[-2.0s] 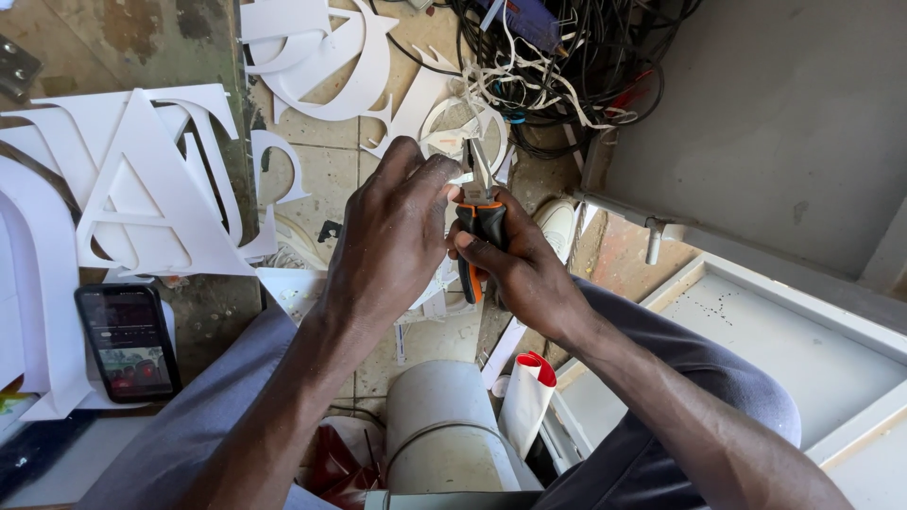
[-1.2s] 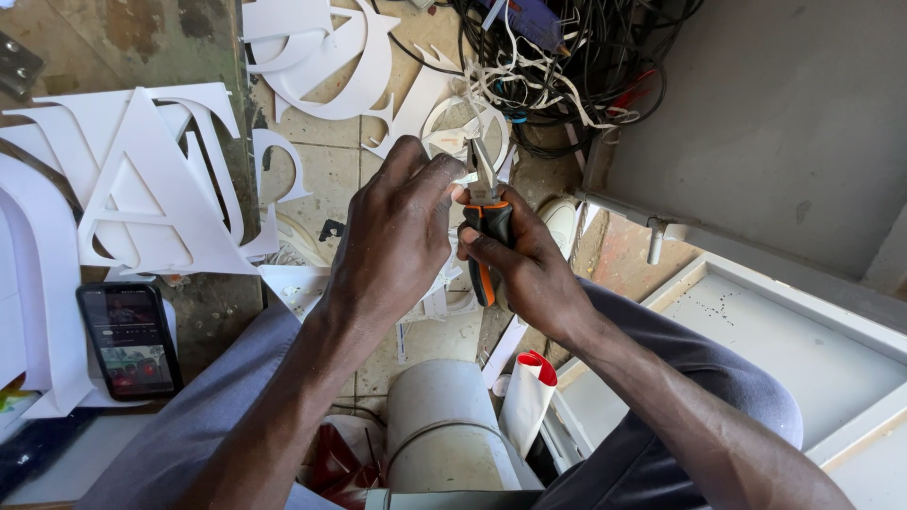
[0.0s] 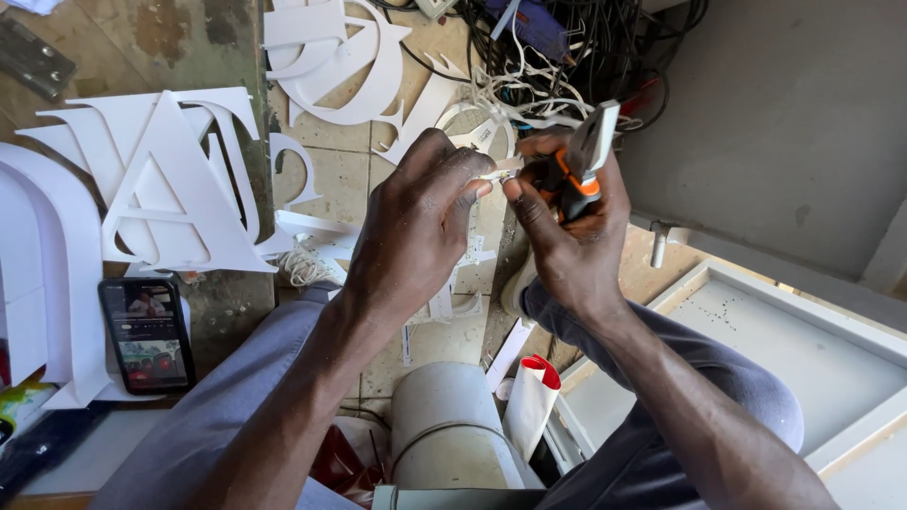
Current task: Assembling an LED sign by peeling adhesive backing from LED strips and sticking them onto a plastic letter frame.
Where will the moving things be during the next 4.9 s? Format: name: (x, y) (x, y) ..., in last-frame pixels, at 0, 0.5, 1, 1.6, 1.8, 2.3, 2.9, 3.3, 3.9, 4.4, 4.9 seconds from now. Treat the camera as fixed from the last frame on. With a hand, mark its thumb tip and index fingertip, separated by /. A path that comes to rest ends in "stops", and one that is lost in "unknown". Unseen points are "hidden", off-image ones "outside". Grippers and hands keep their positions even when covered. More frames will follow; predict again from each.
pliers with orange and black handles: (578, 173) (589, 159) (619, 146) (576, 131) (549, 136) hidden hidden hidden hidden hidden hidden
white letter N with LED strips: (335, 246) (448, 276) (466, 247) (360, 254) (336, 258) (336, 224) (349, 247) (336, 208) (338, 188) (336, 187) (331, 182)
left hand: (469, 183)/(486, 179) (492, 197)/(499, 146) (494, 178)/(488, 157) (502, 194)/(501, 162) (466, 175)/(470, 156) (461, 174)/(458, 184) (484, 204)/(490, 208) (476, 199)/(486, 185) (474, 207)/(484, 178) (473, 213)/(482, 177) (475, 203)/(484, 175)
right hand: (510, 178)/(535, 153) (514, 174)/(541, 145) (540, 165)/(566, 126) (528, 153)/(528, 122) (532, 173)/(534, 145) (479, 149)/(494, 109) (510, 159)/(494, 150) (499, 175)/(496, 166) (503, 182)/(497, 172) (501, 180)/(501, 173) (496, 175)/(496, 149)

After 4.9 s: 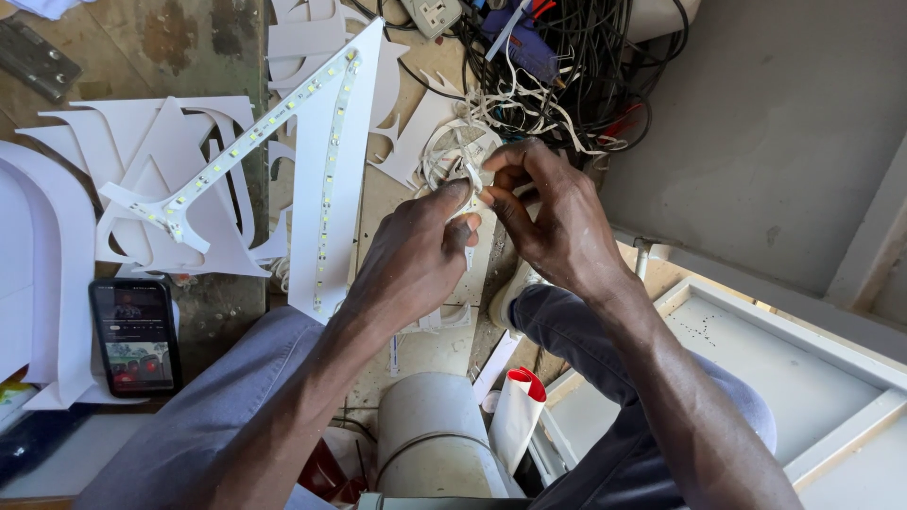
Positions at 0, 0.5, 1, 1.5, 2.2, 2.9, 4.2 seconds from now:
left hand: (466, 216)/(475, 191) (477, 183)/(481, 221) (461, 168)/(473, 213) (454, 164)/(466, 204) (457, 161)/(480, 201) (452, 171)/(472, 205) (461, 172)/(488, 207)
right hand: (487, 191)/(487, 167) (482, 179)/(474, 171) (487, 173)/(464, 171) (471, 187)/(461, 164) (478, 186)/(466, 173) (479, 187)/(464, 169) (489, 186)/(477, 176)

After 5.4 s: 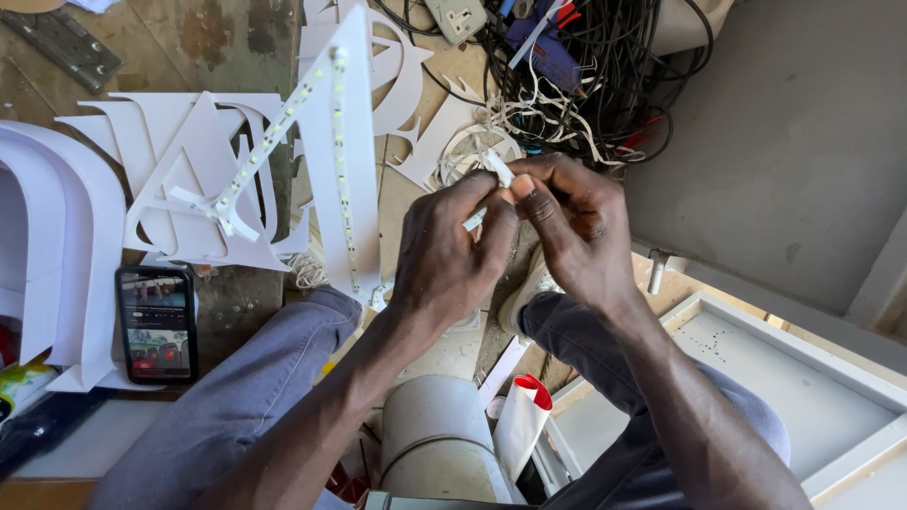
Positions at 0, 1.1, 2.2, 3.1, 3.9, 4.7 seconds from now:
white letter N with LED strips: (346, 177) (373, 173) (357, 179) (366, 181) (437, 298) (433, 307)
left hand: (498, 193)/(510, 219) (495, 176)/(511, 208) (487, 174)/(499, 208) (506, 173)/(516, 200) (416, 249)/(419, 248) (390, 243)/(396, 242)
right hand: (518, 175)/(496, 161) (534, 177)/(497, 166) (505, 193)/(508, 191) (518, 170)/(512, 157) (476, 246)/(470, 247) (437, 280)/(436, 264)

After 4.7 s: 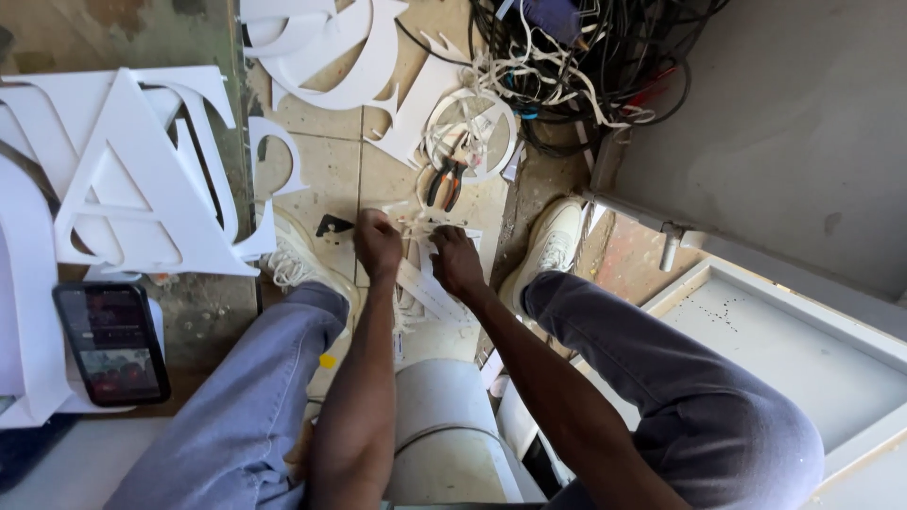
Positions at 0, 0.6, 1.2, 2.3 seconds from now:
left hand: (378, 219)/(384, 217) (371, 157)/(344, 131) (437, 188)/(438, 176) (397, 148)/(412, 130)
right hand: (431, 257)/(430, 240) (437, 233)/(434, 224) (461, 190)/(460, 182) (450, 166)/(433, 151)

